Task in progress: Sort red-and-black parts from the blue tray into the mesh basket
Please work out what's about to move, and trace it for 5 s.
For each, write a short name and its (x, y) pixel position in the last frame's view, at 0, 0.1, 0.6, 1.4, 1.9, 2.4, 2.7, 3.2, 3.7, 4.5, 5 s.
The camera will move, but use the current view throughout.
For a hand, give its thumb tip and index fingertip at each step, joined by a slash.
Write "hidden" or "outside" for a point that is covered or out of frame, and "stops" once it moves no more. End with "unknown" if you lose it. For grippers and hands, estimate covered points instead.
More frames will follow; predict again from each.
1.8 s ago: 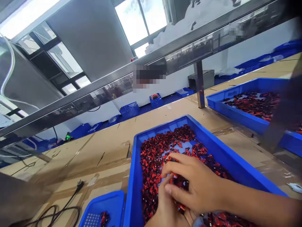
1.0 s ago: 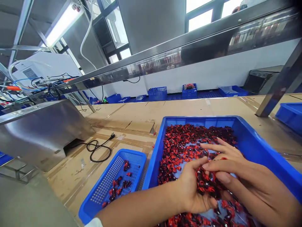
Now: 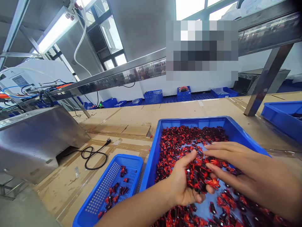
handful of red-and-black parts: (201, 175) (202, 176) (199, 175) (197, 173) (193, 168) (187, 164) (191, 168) (189, 165) (191, 168) (197, 169) (198, 176)
few red-and-black parts: hidden hidden hidden (219, 166) (217, 138) (225, 171) (226, 172) (234, 172) (219, 165) (226, 158) (222, 166)
left hand: (191, 151)/(209, 175) (196, 152)/(210, 175) (196, 153)/(205, 170) (192, 151)/(208, 170) (190, 149)/(200, 158) (185, 147)/(194, 154) (189, 149)/(199, 161) (188, 148)/(198, 156) (191, 149)/(200, 160) (197, 147)/(207, 162) (202, 150)/(209, 165)
right hand: (212, 166)/(204, 155) (211, 167)/(203, 156) (209, 162)/(203, 151) (219, 169)/(215, 147) (221, 137)/(210, 133) (204, 169)/(194, 162) (202, 170)/(197, 166) (210, 166)/(210, 168) (198, 163)/(192, 156) (216, 150)/(222, 158) (200, 162)/(203, 166)

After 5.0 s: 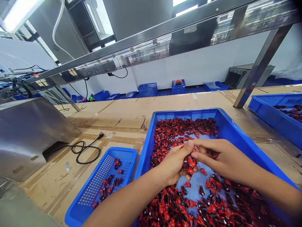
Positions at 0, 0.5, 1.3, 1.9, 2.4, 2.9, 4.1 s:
handful of red-and-black parts: (190, 164) (184, 156) (183, 158) (182, 155) (184, 158) (185, 157) (188, 162)
few red-and-black parts: (212, 153) (212, 151) (209, 159) (207, 154) (198, 162) (208, 159) (213, 144)
left hand: (194, 140)/(200, 153) (184, 142)/(191, 150) (185, 142)/(189, 151) (184, 140)/(189, 148) (180, 141)/(189, 151) (182, 140)/(190, 149) (184, 138)/(201, 157)
right hand: (192, 151)/(195, 155) (193, 150)/(194, 146) (192, 159)/(182, 153) (203, 149)/(196, 154) (181, 167)/(181, 161) (192, 156)/(197, 156) (203, 132)/(201, 143)

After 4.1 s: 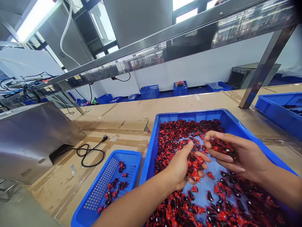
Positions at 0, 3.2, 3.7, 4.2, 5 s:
handful of red-and-black parts: (195, 165) (205, 179) (203, 163) (199, 173) (203, 177)
left hand: (189, 141)/(208, 160) (228, 187)/(220, 177) (196, 154)/(199, 145) (197, 157)/(220, 171) (202, 159)/(216, 170)
right hand: (210, 134)/(208, 146) (189, 151)/(190, 164) (191, 148)/(190, 160) (192, 160)/(189, 163) (193, 165)/(186, 168)

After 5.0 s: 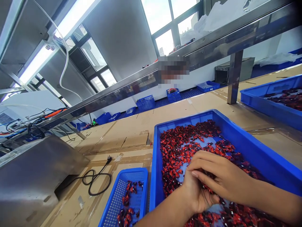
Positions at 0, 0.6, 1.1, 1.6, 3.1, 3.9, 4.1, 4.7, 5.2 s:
handful of red-and-black parts: (208, 182) (187, 163) (187, 164) (187, 165) (190, 166) (192, 162) (195, 162) (198, 165) (188, 165)
left hand: (204, 163)/(219, 172) (180, 148)/(193, 154) (181, 148)/(191, 157) (180, 149)/(190, 158) (181, 145)/(196, 163) (204, 160)/(199, 165) (202, 159)/(200, 161) (203, 160)/(198, 147) (185, 146)/(191, 157)
right hand: (194, 171)/(189, 176) (203, 141)/(198, 139) (202, 143)/(198, 140) (200, 144)/(194, 145) (193, 167)/(189, 160) (197, 148)/(211, 162) (195, 148)/(208, 163) (193, 152)/(196, 165) (188, 171)/(190, 168)

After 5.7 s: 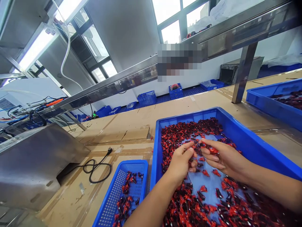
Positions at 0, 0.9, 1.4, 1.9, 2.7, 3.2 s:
handful of red-and-black parts: (193, 155) (210, 158) (204, 163) (201, 162) (197, 154) (211, 162)
left hand: (196, 150)/(194, 143) (204, 165)/(202, 146) (200, 163)/(193, 143) (202, 158)/(194, 134) (194, 153)/(186, 134) (213, 166)/(199, 137)
right hand: (198, 139)/(207, 153) (202, 145)/(204, 155) (197, 152)/(196, 157) (197, 148)/(194, 155) (201, 148)/(195, 154) (201, 149)/(199, 156)

